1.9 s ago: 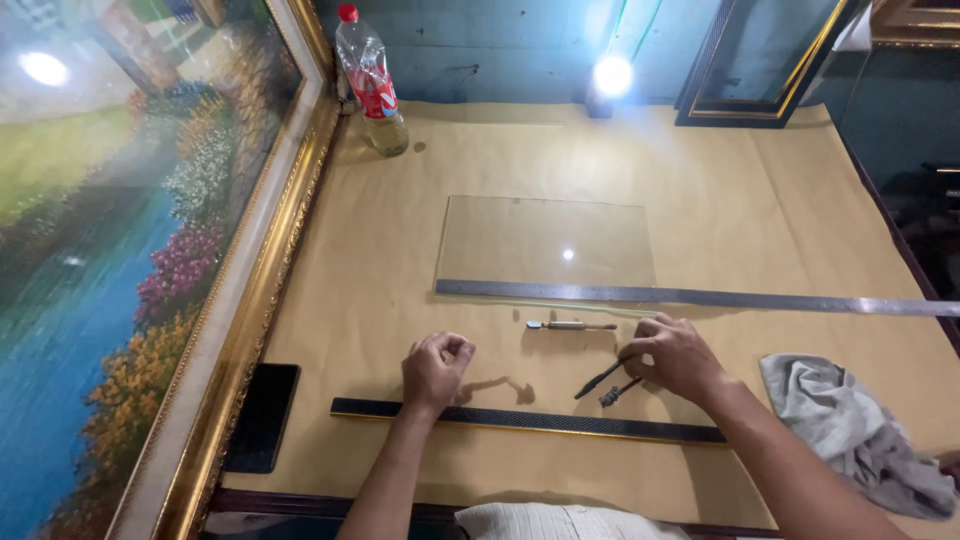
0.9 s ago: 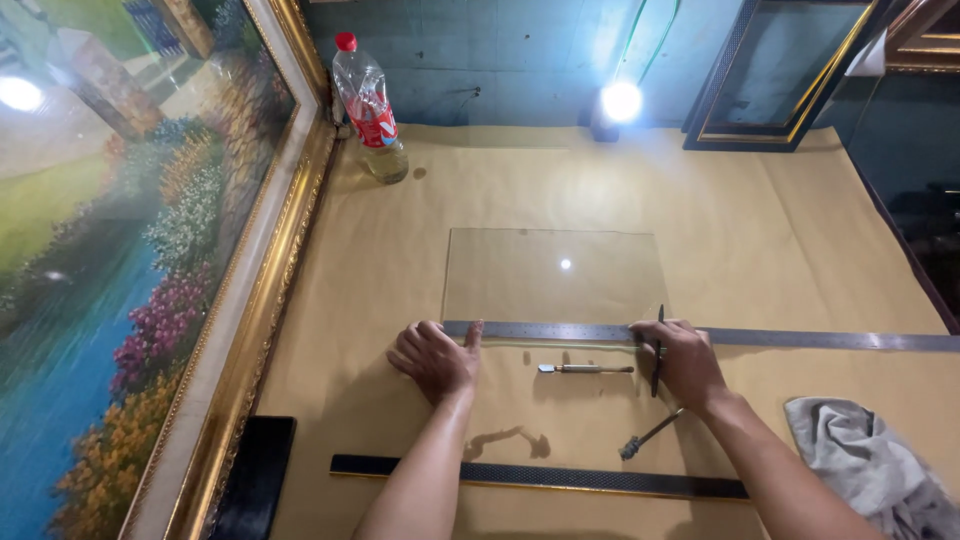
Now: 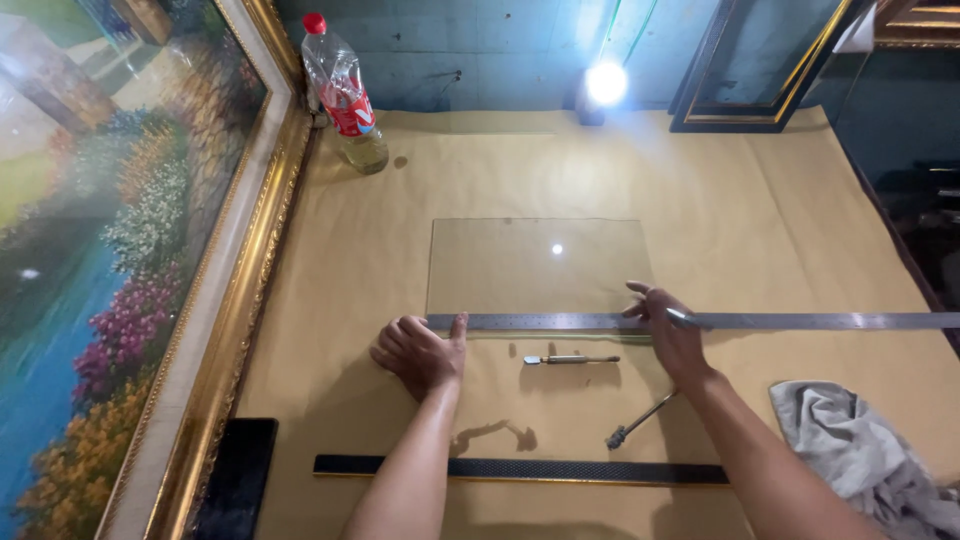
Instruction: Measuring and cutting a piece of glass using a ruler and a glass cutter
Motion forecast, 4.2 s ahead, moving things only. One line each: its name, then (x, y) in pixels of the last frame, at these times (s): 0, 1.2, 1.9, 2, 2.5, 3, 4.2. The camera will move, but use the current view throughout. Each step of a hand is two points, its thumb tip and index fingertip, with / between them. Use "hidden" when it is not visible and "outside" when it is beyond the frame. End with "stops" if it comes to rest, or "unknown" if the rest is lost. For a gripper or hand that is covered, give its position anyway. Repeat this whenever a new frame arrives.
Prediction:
long steel ruler: (705, 321) (702, 316) (701, 316) (702, 316) (702, 317) (704, 317) (707, 252)
black pen: (670, 312) (607, 290) (608, 290) (605, 290) (603, 293) (605, 292) (701, 273)
left hand: (462, 323)/(421, 325) (464, 322)/(424, 324) (465, 322)/(424, 325) (466, 322)/(424, 325) (464, 322)/(424, 324) (462, 324)/(424, 325) (468, 251)/(429, 238)
right hand: (649, 287)/(628, 283) (574, 289)/(579, 306) (575, 289)/(578, 312) (574, 291)/(579, 313) (571, 293)/(574, 309) (572, 292)/(574, 309) (690, 269)/(683, 249)

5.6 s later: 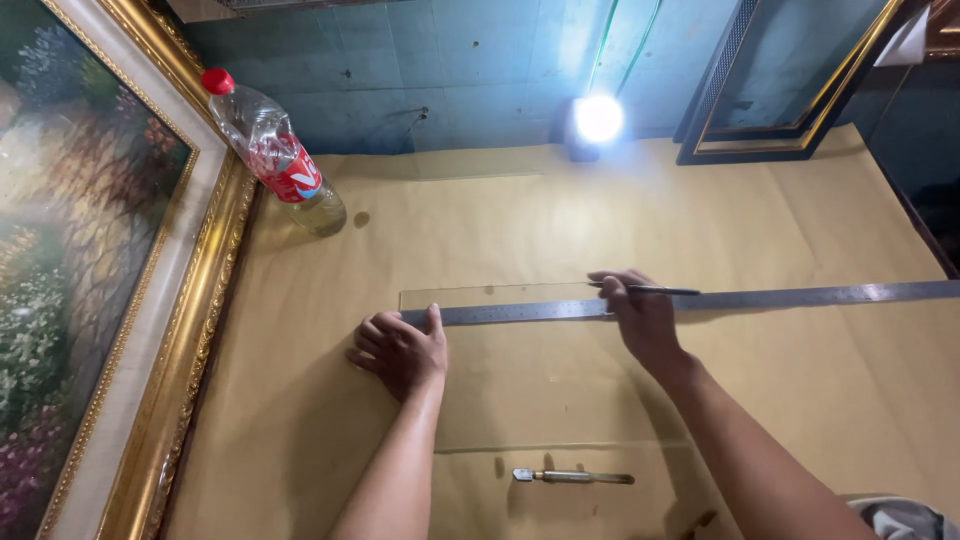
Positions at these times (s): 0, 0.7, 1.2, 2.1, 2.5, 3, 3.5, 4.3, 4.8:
long steel ruler: (720, 299) (713, 299) (713, 300) (713, 301) (713, 300) (715, 300) (728, 302) (755, 335) (832, 382)
black pen: (645, 288) (608, 275) (606, 277) (598, 278) (594, 281) (593, 281) (671, 292) (788, 346) (905, 425)
clear glass sheet: (537, 363) (537, 363) (537, 363) (537, 363) (537, 363) (537, 363) (537, 363) (511, 397) (507, 402)
left hand: (432, 314)/(396, 320) (432, 312)/(396, 319) (433, 313)/(397, 319) (432, 314)/(396, 319) (432, 314)/(398, 320) (431, 314)/(397, 320) (433, 314)/(397, 320) (499, 412)/(484, 367) (552, 461)/(529, 423)
right hand: (606, 280)/(593, 277) (581, 270)/(575, 286) (576, 272)/(573, 287) (567, 277)/(566, 291) (563, 282)/(565, 293) (563, 282)/(564, 296) (657, 262)/(645, 258) (757, 339)/(764, 341) (877, 410)/(881, 410)

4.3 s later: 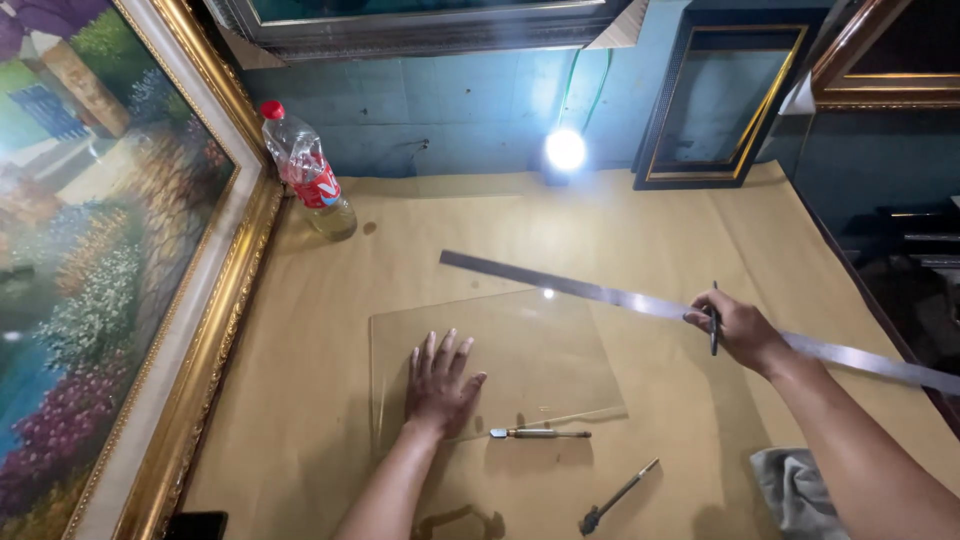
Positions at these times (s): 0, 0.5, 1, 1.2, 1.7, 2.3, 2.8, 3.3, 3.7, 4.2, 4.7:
long steel ruler: (690, 314) (761, 360) (767, 374) stops
black pen: (714, 320) (817, 391) (723, 393) (580, 451) (644, 432) (628, 513) (563, 486) (506, 477) (511, 467) (660, 447) (648, 449)
clear glass sheet: (492, 368) (489, 369) (489, 366) (489, 366) (489, 366) (489, 366) (489, 366) (469, 376) stops
black and gold moulding strip: hidden outside outside outside outside (483, 519) (517, 386) (492, 386) (485, 382) stops
brass-handled glass cutter: (540, 434) (540, 434) (540, 434) (538, 431) (624, 403) (710, 430) stops
thin dark-handled glass cutter: (619, 495) (619, 495) (619, 495) (619, 495) (619, 495) (619, 495) (619, 495) (619, 495) (619, 495) (619, 495) (591, 518)
left hand: (482, 375)/(470, 340) (524, 411)/(507, 385) (503, 470)/(491, 436) (505, 483)/(477, 444) outside/(523, 534) outside/(479, 512) (460, 404)/(442, 363) (438, 426)/(412, 381) (439, 428)/(414, 385) (440, 423)/(416, 382) (447, 428)/(435, 393)
right hand: (689, 315)/(697, 318) (793, 377)/(800, 381) (707, 373)/(705, 370) (556, 443)/(558, 432) (633, 424)/(627, 415) (596, 501)/(601, 497) (545, 483)/(551, 444) (502, 481)/(518, 422) (490, 480)/(508, 423) (664, 446)/(660, 423) (608, 532)/(591, 501)

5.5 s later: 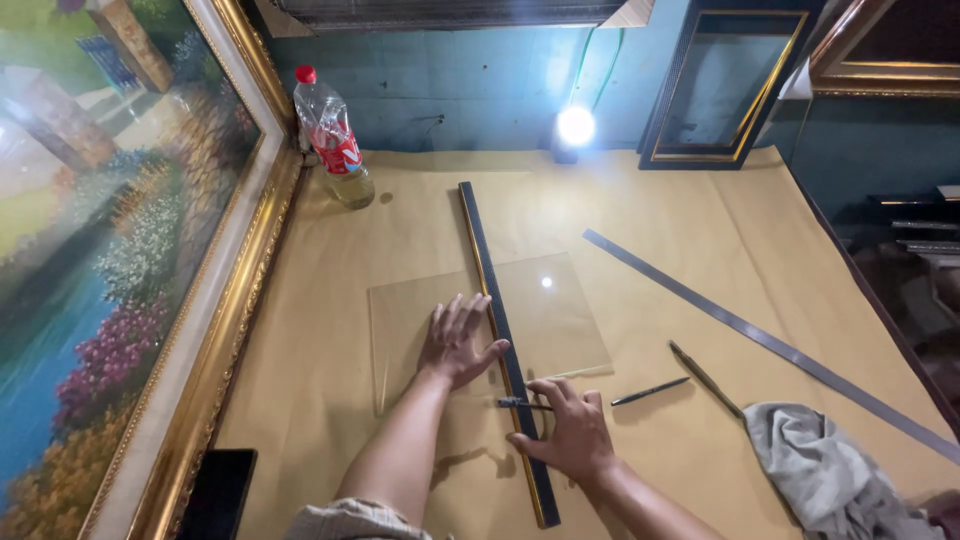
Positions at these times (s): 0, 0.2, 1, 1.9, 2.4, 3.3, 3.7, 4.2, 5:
thin dark-handled glass cutter: (540, 407) (534, 383) (543, 381) (556, 388) (553, 389) stops

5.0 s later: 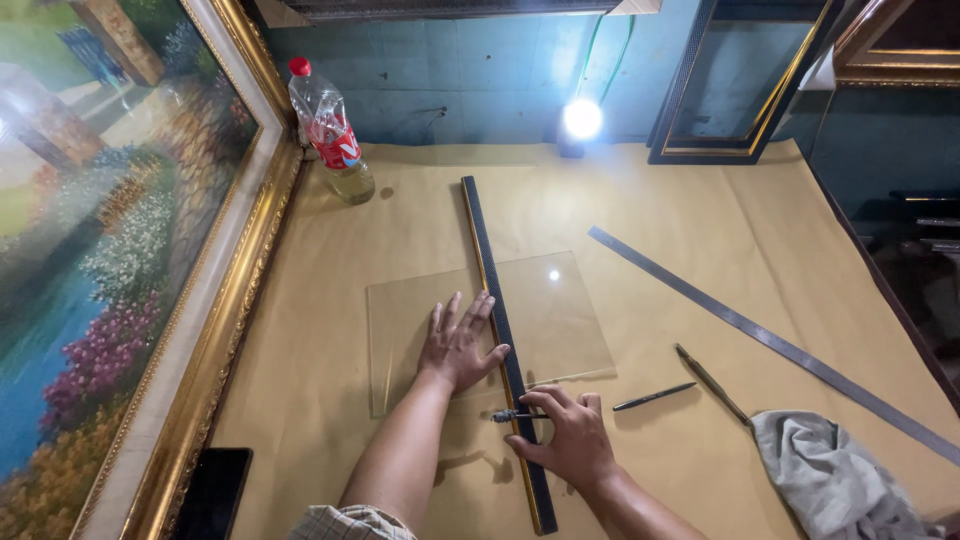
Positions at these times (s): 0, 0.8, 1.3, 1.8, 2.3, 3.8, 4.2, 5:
thin dark-handled glass cutter: (537, 415) (535, 415) (538, 415) (556, 372) (531, 324) (527, 420) stops
left hand: (507, 347)/(492, 297) (506, 346)/(490, 297) (512, 350)/(492, 295) (517, 384)/(493, 301) stops
right hand: (510, 440)/(523, 399) (510, 440)/(521, 399) (510, 437)/(521, 400) (562, 389)/(555, 365) (527, 334)/(523, 328) (512, 454)/(530, 399) stops

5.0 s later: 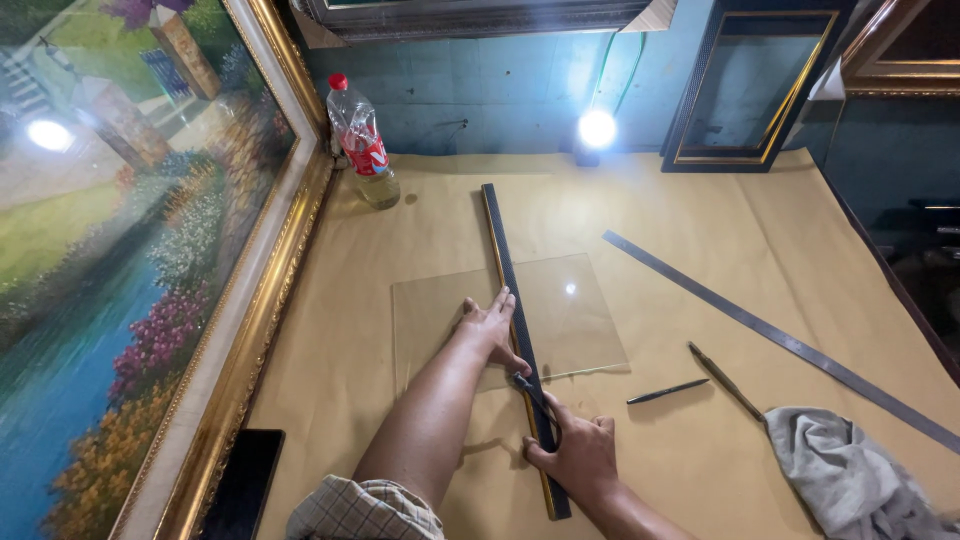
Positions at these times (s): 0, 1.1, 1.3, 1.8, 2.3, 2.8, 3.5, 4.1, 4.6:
thin dark-handled glass cutter: (543, 407) (543, 406) (544, 406) (542, 405) (543, 405) (561, 384) (538, 273) (588, 418) (593, 433)
left hand: (529, 377)/(511, 294) (530, 377)/(511, 294) (531, 377)/(511, 295) (530, 378)/(510, 294) (531, 376)/(512, 293) (533, 378)/(512, 294) (523, 357)/(515, 296) (531, 374)/(508, 298) (536, 376)/(513, 299)
right hand: (528, 444)/(545, 391) (530, 443)/(545, 391) (529, 444)/(545, 392) (529, 445)/(544, 392) (530, 444)/(544, 392) (570, 399)/(562, 379) (540, 281)/(532, 271) (602, 429)/(597, 426) (682, 409)/(682, 396)

